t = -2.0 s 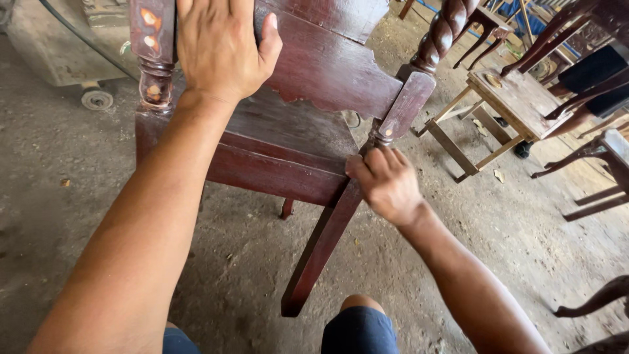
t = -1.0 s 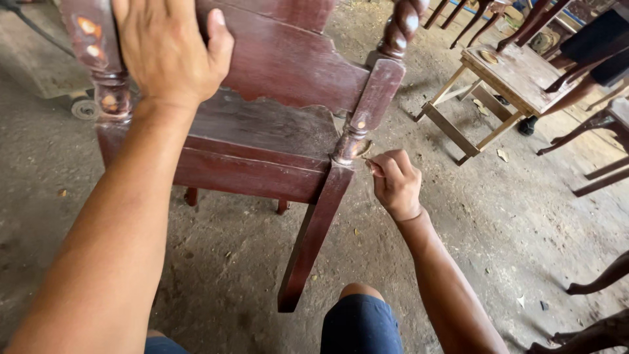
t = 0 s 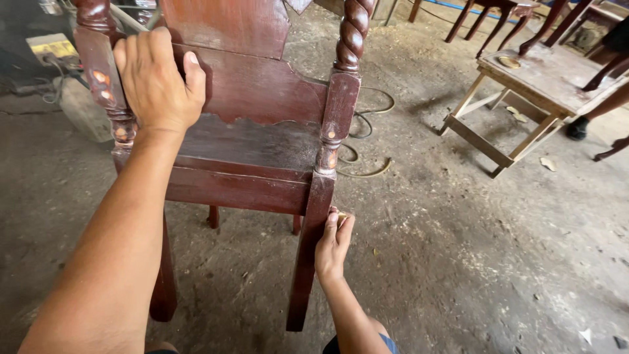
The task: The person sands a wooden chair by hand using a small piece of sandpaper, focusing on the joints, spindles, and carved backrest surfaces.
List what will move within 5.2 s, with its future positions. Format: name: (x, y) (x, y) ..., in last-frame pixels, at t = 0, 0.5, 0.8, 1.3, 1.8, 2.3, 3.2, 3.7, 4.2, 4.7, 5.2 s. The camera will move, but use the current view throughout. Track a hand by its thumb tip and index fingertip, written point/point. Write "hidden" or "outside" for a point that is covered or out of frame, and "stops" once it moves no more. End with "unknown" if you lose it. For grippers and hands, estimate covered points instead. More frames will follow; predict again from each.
dark red wooden chair with twisted posts: (239, 110) (228, 105) (220, 100) (217, 103) (226, 120) (237, 124) stops
small piece of sandpaper: (341, 217) (331, 220) (320, 216) (323, 220) (364, 215) (354, 197) (343, 189) (323, 182) (330, 180) (356, 184) (330, 180)
left hand: (188, 63)/(172, 50) (204, 101)/(181, 70) (255, 152)/(239, 141) (265, 138)/(254, 138) (274, 144)/(260, 132) (274, 137)/(255, 133) (277, 143)/(254, 150) (278, 141)/(254, 156) (278, 141)/(254, 139) (278, 140)/(254, 151) (280, 140)/(255, 148)
right hand: (333, 216)/(327, 216) (319, 215)/(327, 215) (300, 210)/(317, 210) (304, 215)/(321, 215) (352, 212)/(352, 216) (350, 193)/(355, 192) (336, 181)/(341, 179) (327, 181)/(335, 179) (329, 177)/(336, 178) (350, 176)/(357, 179) (335, 178)/(340, 175)

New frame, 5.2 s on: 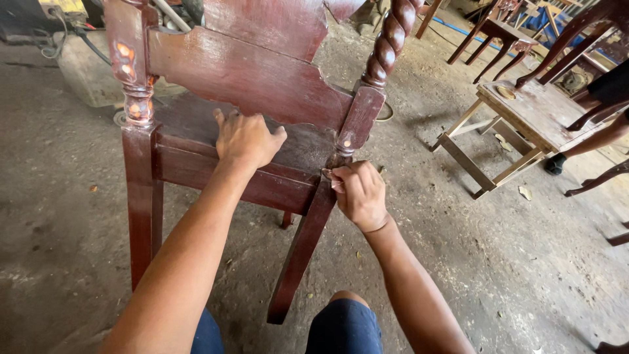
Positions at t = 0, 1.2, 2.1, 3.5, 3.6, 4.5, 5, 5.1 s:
small piece of sandpaper: (333, 180) (352, 185) (344, 186) (359, 187) (336, 180) (327, 190) (324, 182) (330, 188)
right hand: (339, 179)/(345, 176) (347, 185)/(350, 176) (348, 182)/(347, 174) (351, 178)/(359, 180) (343, 177)/(355, 178) (327, 186)/(326, 171) stops

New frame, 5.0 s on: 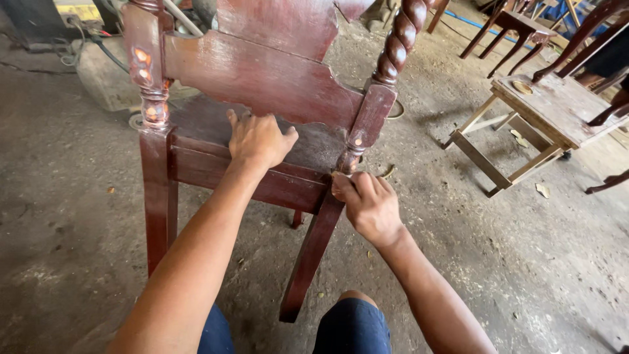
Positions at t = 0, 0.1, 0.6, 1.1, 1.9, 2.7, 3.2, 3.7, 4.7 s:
dark red wooden chair with twisted posts: (258, 104) (257, 106) (258, 103) (257, 102) (260, 105) (254, 107) (253, 105) (262, 102) (250, 88)
small piece of sandpaper: (338, 185) (344, 191) (337, 185) (341, 184) (337, 185) (348, 179) (334, 177) (300, 136) (310, 142)
left hand: (296, 132)/(271, 131) (295, 133)/(269, 132) (298, 133)/(269, 131) (296, 131)/(269, 128) (295, 128)/(269, 130) (291, 131)/(266, 135) (296, 129)/(286, 131) (294, 145)/(290, 139) (309, 142)/(310, 134)
right hand: (340, 193)/(338, 175) (343, 192)/(343, 176) (339, 187)/(336, 174) (337, 185)/(337, 171) (341, 184)/(342, 173) (356, 181)/(359, 181) (348, 164)/(346, 167) (317, 142)/(323, 131) (303, 202)/(322, 194)

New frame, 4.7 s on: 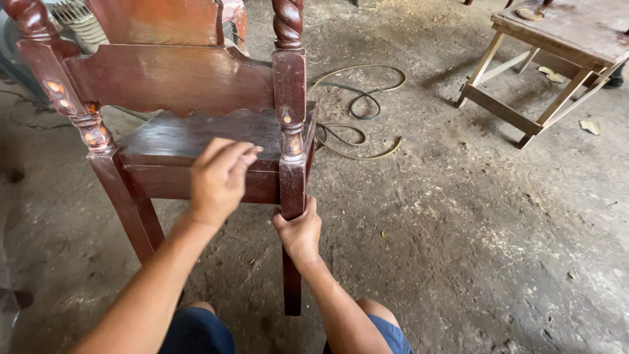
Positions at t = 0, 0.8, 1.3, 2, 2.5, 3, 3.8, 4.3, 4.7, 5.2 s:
dark red wooden chair with twisted posts: (192, 110) (196, 110) (193, 111) (195, 108) (200, 106) (202, 108) (205, 110) (202, 106) (202, 104) (211, 116)
small piece of sandpaper: (254, 151) (309, 167) (324, 165) (307, 161) (322, 152) (321, 156) (307, 175) (324, 159) (332, 158) (273, 142)
left hand: (252, 152)/(252, 143) (308, 170)/(302, 165) (316, 172)/(312, 168) (305, 163)/(301, 161) (312, 158)/(308, 158) (317, 161)/(310, 157) (304, 181)/(310, 167) (313, 175)/(313, 163) (319, 167)/(316, 160) (269, 138)/(272, 137)
right hand: (277, 212)/(298, 200) (279, 214)/(302, 195) (279, 214)/(300, 200) (279, 213)/(301, 197) (282, 213)/(303, 196) (283, 212)/(303, 196) (287, 214)/(307, 202) (284, 211)/(307, 200) (285, 214)/(305, 200) (293, 221)/(309, 209)

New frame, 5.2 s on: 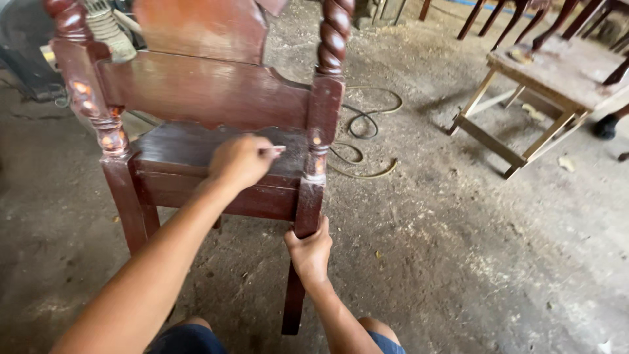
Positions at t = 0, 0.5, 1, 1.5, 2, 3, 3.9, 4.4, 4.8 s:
dark red wooden chair with twisted posts: (216, 118) (216, 130) (216, 131) (215, 132) (216, 129) (225, 131) (218, 131) stops
small piece of sandpaper: (277, 149) (289, 152) (302, 160) (351, 200) (361, 200) (310, 196) (296, 189) (316, 196) (322, 200)
left hand: (274, 145)/(277, 145) (288, 149)/(288, 148) (288, 152)/(285, 159) (286, 150)/(269, 168) (286, 149)/(267, 157) (288, 150)/(270, 161) (292, 153)/(271, 163) (290, 157)/(270, 172) (290, 157)/(271, 168)
right hand: (290, 230)/(306, 219) (341, 181)/(340, 179) (310, 162)/(308, 155) (364, 188)/(364, 185) (359, 197)/(355, 199) (324, 201)/(309, 187) (318, 194)/(305, 182) (322, 196)/(312, 187) (327, 202)/(318, 191)

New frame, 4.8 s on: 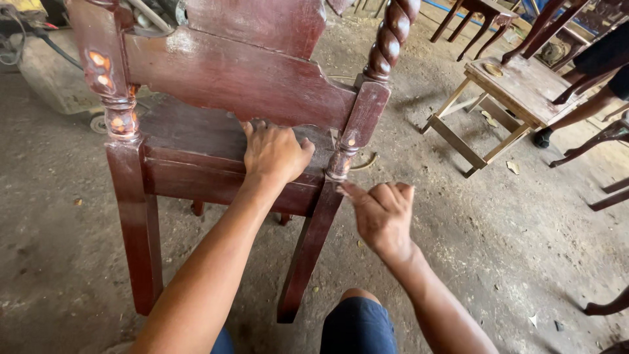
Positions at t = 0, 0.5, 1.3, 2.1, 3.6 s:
small piece of sandpaper: (343, 189) (325, 183) (349, 188) (322, 182) (345, 187)

